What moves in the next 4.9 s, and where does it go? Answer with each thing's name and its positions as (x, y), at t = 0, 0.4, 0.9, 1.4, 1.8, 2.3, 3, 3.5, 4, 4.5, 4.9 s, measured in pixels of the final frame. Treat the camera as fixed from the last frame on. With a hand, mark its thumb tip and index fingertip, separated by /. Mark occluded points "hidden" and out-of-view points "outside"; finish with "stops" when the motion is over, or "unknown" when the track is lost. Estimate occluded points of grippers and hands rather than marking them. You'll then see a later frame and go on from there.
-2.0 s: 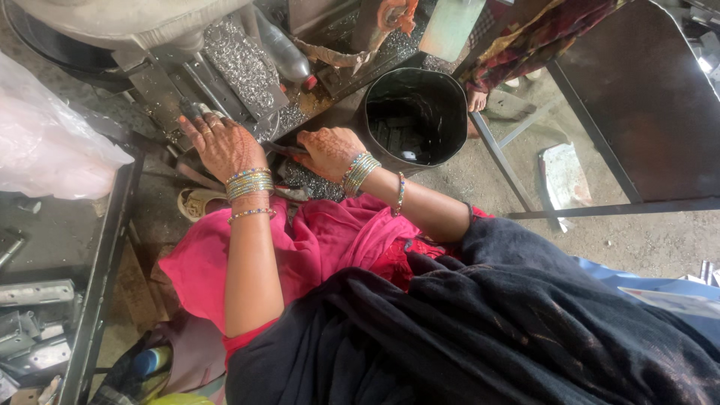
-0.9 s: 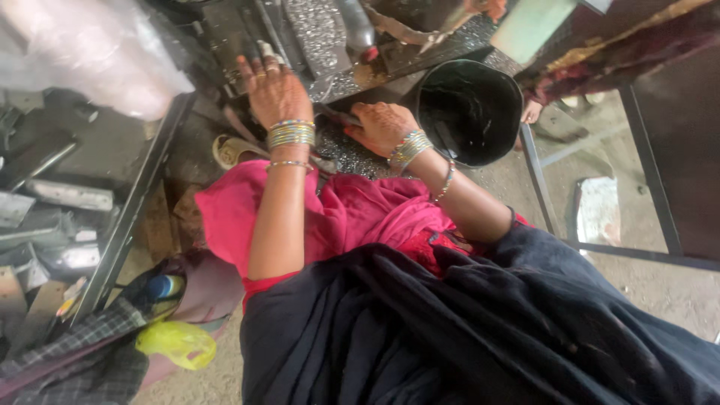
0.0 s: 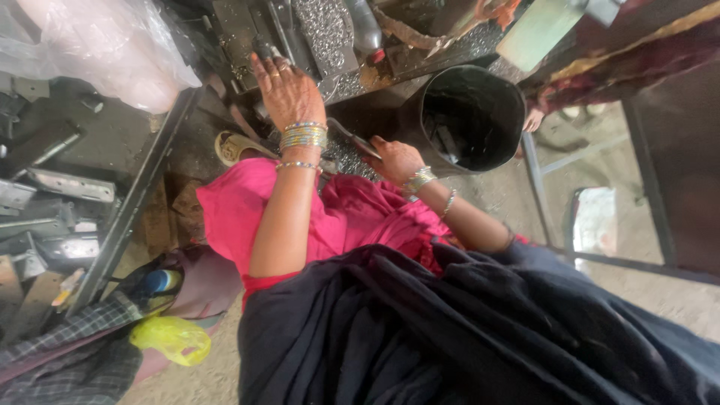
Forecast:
bent metal lever handle: (353, 137) (342, 121) (343, 123) (346, 135) (344, 135) (340, 121) (339, 124) (335, 115) (341, 106) stops
long steel hinge: (277, 39) (270, 24) (253, 11) (251, 5) (251, 6) (264, 20) (253, 6) (260, 10) (301, 78) (288, 48) (284, 62)
left hand: (302, 79)/(289, 72) (290, 54)/(282, 43) (274, 26)/(264, 17) (269, 25)/(260, 20) (270, 24)/(260, 17) (275, 41)/(267, 29) (265, 24)/(258, 19) (273, 51)/(263, 29) (301, 114)/(284, 80) (297, 42)/(281, 48) (300, 90)/(294, 86)
right hand: (361, 158)/(373, 140) (358, 147)/(371, 129) (357, 148)/(370, 128) (360, 154)/(374, 142) (359, 154)/(374, 142) (354, 147)/(368, 132) (358, 152)/(370, 139) (347, 127)/(358, 114) (343, 99)/(351, 83) (346, 96)/(355, 88) (342, 108)/(356, 100)

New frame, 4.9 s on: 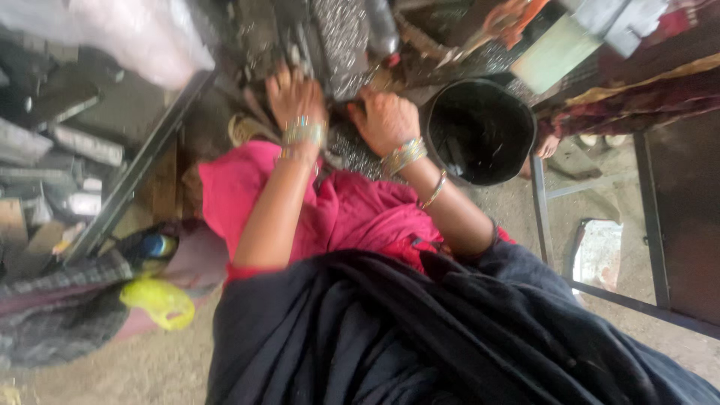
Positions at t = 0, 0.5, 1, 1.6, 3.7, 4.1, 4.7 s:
bent metal lever handle: (348, 110) (350, 135) (351, 131) (350, 130) (348, 120) (350, 129) (361, 115)
long steel hinge: (302, 56) (296, 48) (292, 33) (296, 42) hidden hidden hidden
left hand: (314, 85)/(309, 81) (305, 82)/(301, 70) (302, 68)/(296, 56) (308, 70)/(300, 66) (293, 13)/(288, 23) (284, 39)/(281, 15) (267, 94)/(261, 66)
right hand: (349, 108)/(364, 101) (360, 158)/(374, 146) (360, 150)/(371, 132) (360, 155)/(373, 138) (361, 151)/(376, 134) (360, 159)/(366, 139) (457, 293)/(378, 288)

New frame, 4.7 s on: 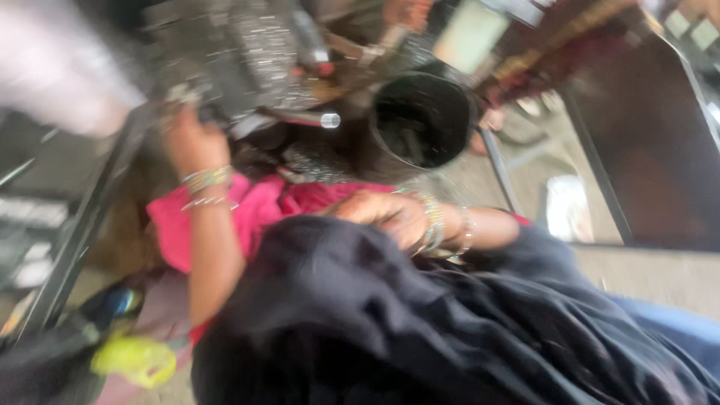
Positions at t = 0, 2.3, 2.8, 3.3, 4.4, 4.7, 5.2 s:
left hand: (206, 124)/(193, 98) (190, 128)/(182, 113) (188, 126)/(181, 111) (187, 132)/(178, 105) (86, 134)/(43, 144) (24, 149)/outside (62, 192)/outside

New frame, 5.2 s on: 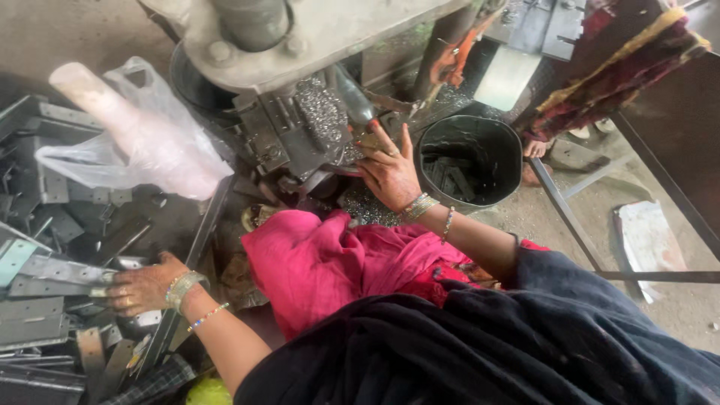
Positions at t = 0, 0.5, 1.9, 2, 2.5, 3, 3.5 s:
steel hinge with holes: (65, 271) (118, 253) (169, 251) (170, 253) (168, 251) (211, 236) (405, 221)
left hand: (167, 252)/(113, 277) (175, 237)/(140, 236) (176, 271)/(154, 261) (175, 270)/(153, 259) (173, 271)/(152, 260) (206, 219)/(190, 211) (401, 232)/(402, 222)
right hand: (360, 171)/(358, 163) (364, 173)/(357, 166) (368, 206)/(363, 164) (372, 213)/(364, 172) outside (431, 188)/(434, 143) (413, 249)/(413, 204)

